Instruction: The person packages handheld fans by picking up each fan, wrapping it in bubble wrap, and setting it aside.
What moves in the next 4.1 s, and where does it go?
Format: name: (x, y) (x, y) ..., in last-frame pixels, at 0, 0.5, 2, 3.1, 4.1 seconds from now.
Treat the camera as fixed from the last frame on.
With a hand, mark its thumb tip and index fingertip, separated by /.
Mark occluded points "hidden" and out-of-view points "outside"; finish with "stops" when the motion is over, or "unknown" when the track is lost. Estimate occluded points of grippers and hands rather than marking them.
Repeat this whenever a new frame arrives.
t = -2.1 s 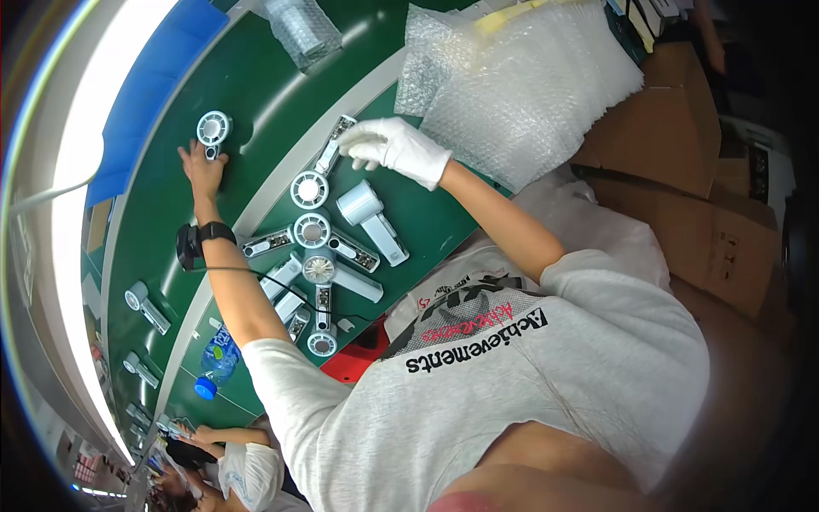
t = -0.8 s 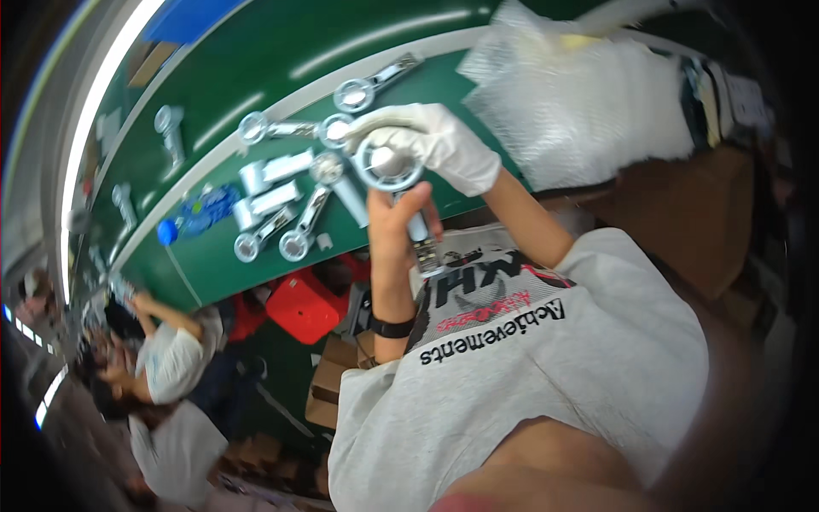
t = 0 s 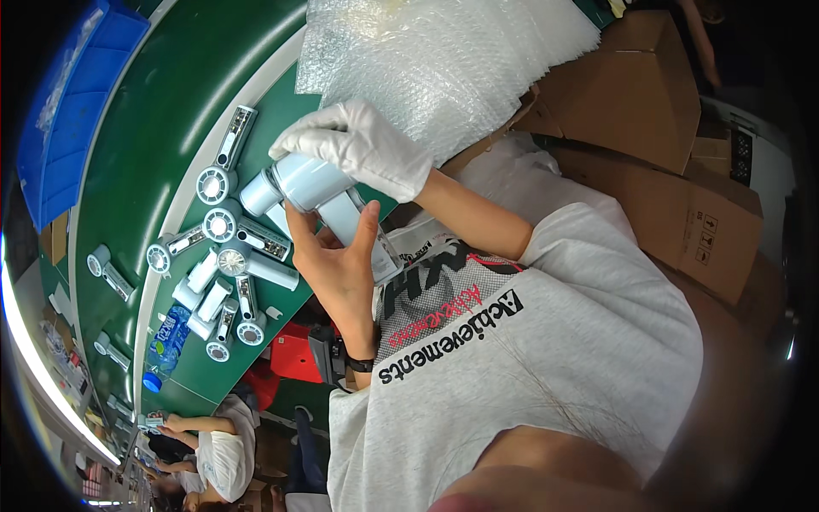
light blue handheld fan: (333, 205) (276, 258) (303, 275) (450, 159) (444, 154)
bubble wrap bag: hidden hidden (374, 109) (374, 109) (314, 95)
left hand: (374, 203)/(301, 181) (365, 210)/(294, 177) (243, 226)/(260, 184) (371, 225)/(377, 184) (344, 137)/(344, 129)
right hand: (293, 183)/(278, 150) (302, 209)/(266, 166) (332, 272)/(291, 256) (394, 131)/(339, 163) (395, 181)/(374, 170)

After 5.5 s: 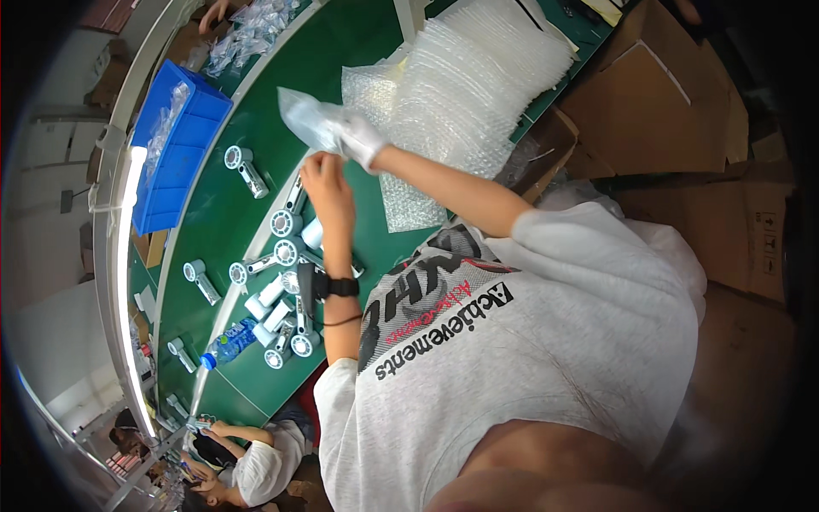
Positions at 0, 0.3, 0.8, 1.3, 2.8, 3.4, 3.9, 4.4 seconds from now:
light blue handheld fan: (320, 128) (320, 79) (320, 79) (320, 79) hidden hidden hidden hidden
light blue handheld fan: (244, 170) (250, 159) (258, 151) (304, 214) (354, 242) (331, 222) (357, 195) (401, 164)
bubble wrap bag: (311, 120) (317, 76) (317, 76) (317, 76) hidden hidden hidden hidden
bubble wrap bag: (416, 198) (416, 198) (427, 201) (399, 164) (399, 164) (399, 164) (399, 164) (377, 183)
left hand: (344, 165)/(339, 157) (276, 162)/(248, 164) (273, 159)/(266, 161) (325, 235)/(327, 213) (316, 248)/(332, 221) (295, 222)/(310, 195) (357, 228)/(365, 203) (398, 217)/(396, 215)
right hand: (325, 122)/(317, 123) (343, 158)/(343, 146) (437, 209)/(413, 184) (336, 180)/(325, 161) (342, 243)/(319, 226) (377, 267)/(340, 230) (369, 210)/(358, 222) (418, 181)/(407, 188)

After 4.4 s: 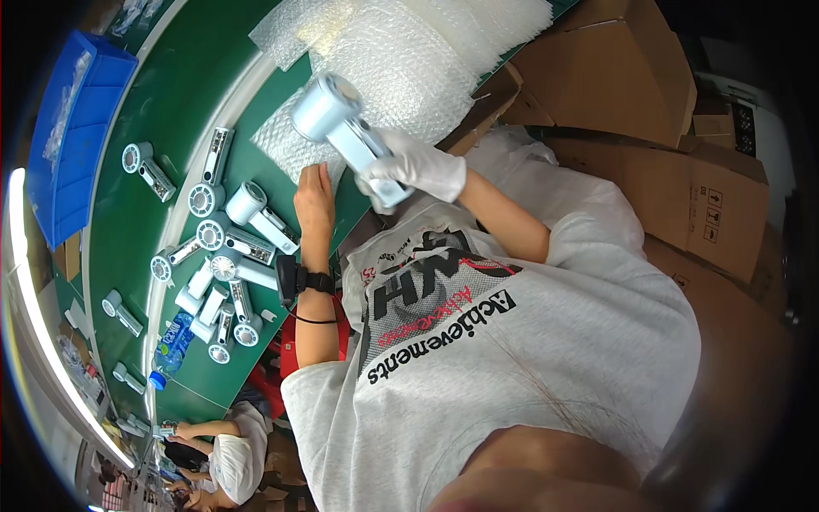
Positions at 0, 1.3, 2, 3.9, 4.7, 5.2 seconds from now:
light blue handheld fan: (348, 137) (336, 142) outside stops
light blue handheld fan: (147, 170) (147, 170) (185, 91) (297, 192) (346, 131) (328, 135)
bubble wrap bag: (301, 141) (315, 125) outside stops
bubble wrap bag: (288, 32) (288, 32) outside (286, 126) (288, 181) (288, 181)
stack of bubble wrap bags: hidden hidden hidden (464, 7) outside outside
left hand: (327, 177)/(324, 174) (327, 184)/(324, 177) (174, 74)/(147, 88) (316, 188)/(281, 178) (358, 136)/(332, 119) (343, 136)/(309, 122)
right hand: (371, 160)/(350, 161) (360, 145)/(346, 140) (313, 19)/(309, 13) (309, 159)/(297, 108) (436, 7)/outside (413, 20)/outside

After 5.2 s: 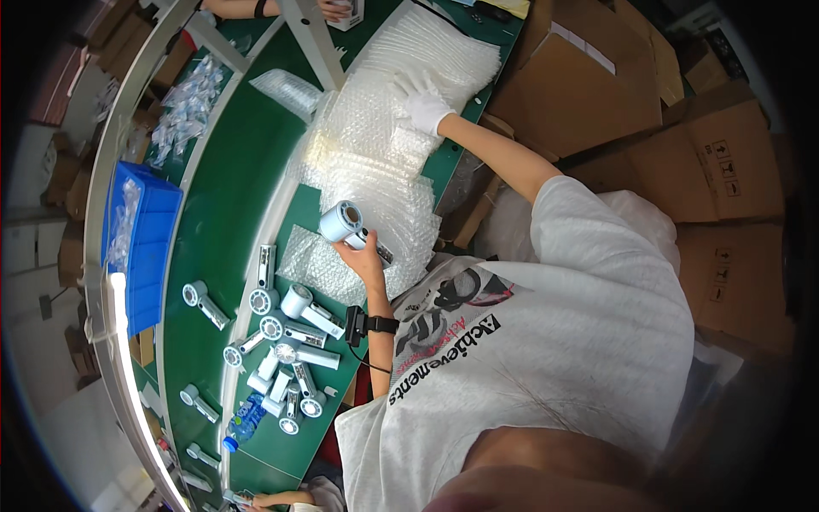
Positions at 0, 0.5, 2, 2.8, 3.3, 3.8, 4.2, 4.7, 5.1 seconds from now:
light blue handheld fan: (353, 232) (343, 285) hidden (323, 305) stops
stack of bubble wrap bags: (390, 96) (384, 139) (414, 116) (402, 142) (382, 158) stops
stack of bubble wrap bags: (377, 211) (377, 211) (377, 211) (377, 211) (356, 240) (338, 251) (338, 216) (352, 198) (347, 194)
left hand: (371, 231)/(341, 226) (358, 284)/(320, 283) (387, 150)/(337, 128) (373, 137)/(325, 148) (392, 289)/(341, 256) (393, 272)/(339, 269) (389, 247)/(338, 228) (399, 242)/(355, 207) (405, 252)/(375, 229)
right hand: (395, 117)/(388, 82) (403, 147)/(395, 125) (437, 127)/(444, 89) (446, 124)/(481, 101) (382, 244)/(391, 225) (348, 275)/(358, 250) (362, 219)/(364, 194) (439, 137)/(440, 116) (351, 213)/(329, 216)

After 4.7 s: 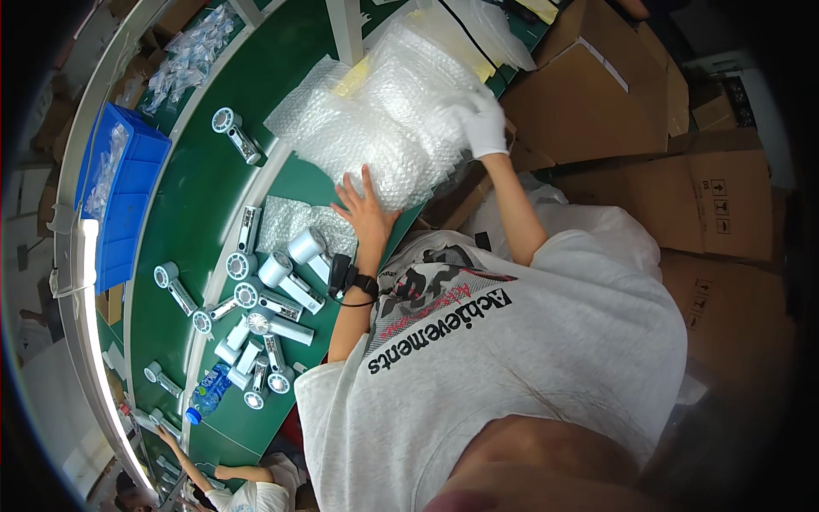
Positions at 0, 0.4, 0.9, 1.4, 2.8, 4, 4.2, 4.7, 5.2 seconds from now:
light blue handheld fan: (235, 134) (235, 134) (235, 134) (265, 88) (317, 274) (291, 198) (305, 198) (267, 229) (304, 348)
small stack of bubble wrap bags: (486, 35) (486, 35) (486, 35) (489, 29) (289, 185) (346, 178) (349, 183) (331, 215) (331, 215)
bubble wrap bag: hidden hidden hidden hidden (470, 20) (470, 20) (470, 20) (467, 27) (346, 124)
left hand: (399, 212)/(359, 167) (405, 222)/(376, 194) (313, 180)/(307, 179) (275, 110)/(248, 116) (340, 226)/(334, 217) (318, 190)/(303, 191) (321, 199)/(300, 202) (286, 236)/(261, 240) (319, 347)/(298, 347)
right hand: (456, 108)/(460, 87) (355, 172)/(332, 173) (401, 138)/(383, 126) (499, 41)/(527, 28) (329, 205)/(296, 171) (343, 221)/(327, 189) (347, 232)/(335, 210) (486, 55)/(488, 39) (366, 195)/(353, 182)

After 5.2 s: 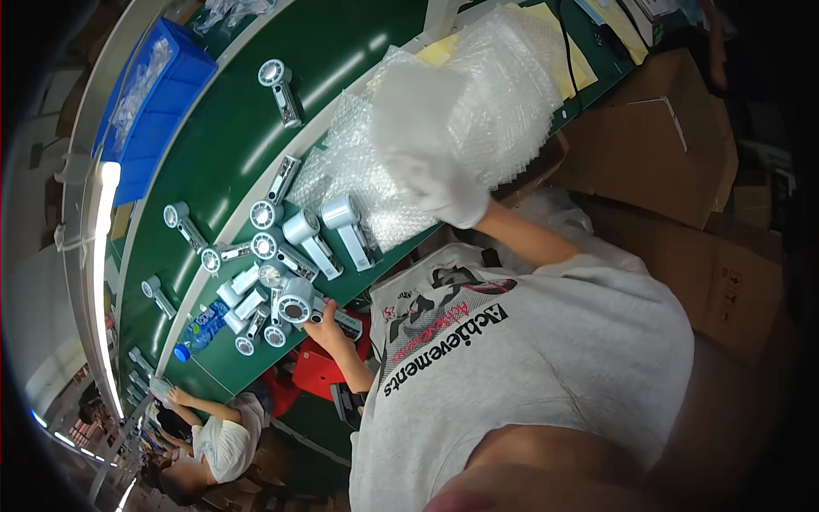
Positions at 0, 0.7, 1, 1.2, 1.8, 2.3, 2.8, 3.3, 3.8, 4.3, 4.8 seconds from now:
light blue handheld fan: (348, 229) (348, 229) (348, 229) (348, 229) (348, 229) (348, 229) (348, 229) (360, 214) (326, 227) (309, 236) (314, 233)
light blue handheld fan: (315, 311) (304, 356) (277, 366) (243, 347) stops
light blue handheld fan: (279, 91) (330, 28) (274, 116) (273, 221) (264, 262) (243, 282) (252, 246) (252, 246) (238, 252) (232, 276) (230, 280)
light blue handheld fan: (225, 255) (225, 255) (225, 255) (225, 255) (225, 255) (225, 255) (225, 255) (241, 220) (234, 232) (214, 264) (213, 282)
light blue handheld fan: (311, 242) (311, 242) (311, 242) (311, 242) (311, 242) (311, 242) (311, 242) (311, 242) (310, 253) (292, 257) (282, 254)
blue plastic water bottle: (201, 330) (201, 330) (201, 330) (201, 330) (197, 345) (196, 347) (185, 357) stops
left hand: (330, 303)/(309, 296) (310, 351)/(299, 357) (278, 359)/(272, 364) (250, 341)/(242, 351) (201, 320)/(198, 336) (199, 329)/(194, 345) (217, 339)/(204, 358) (257, 256)/(259, 217) (243, 263)/(254, 235) (232, 285)/(230, 254) (234, 286)/(218, 260)
right hand: (417, 181)/(407, 165) (312, 63)/(324, 50) (276, 130)/(284, 121) (278, 227)/(286, 216) (272, 281)/(268, 258) (259, 286)/(254, 274) (268, 250)/(259, 232) (356, 236)/(374, 217) (319, 252)/(327, 232) (310, 261)/(312, 239) (307, 257)/(317, 237)

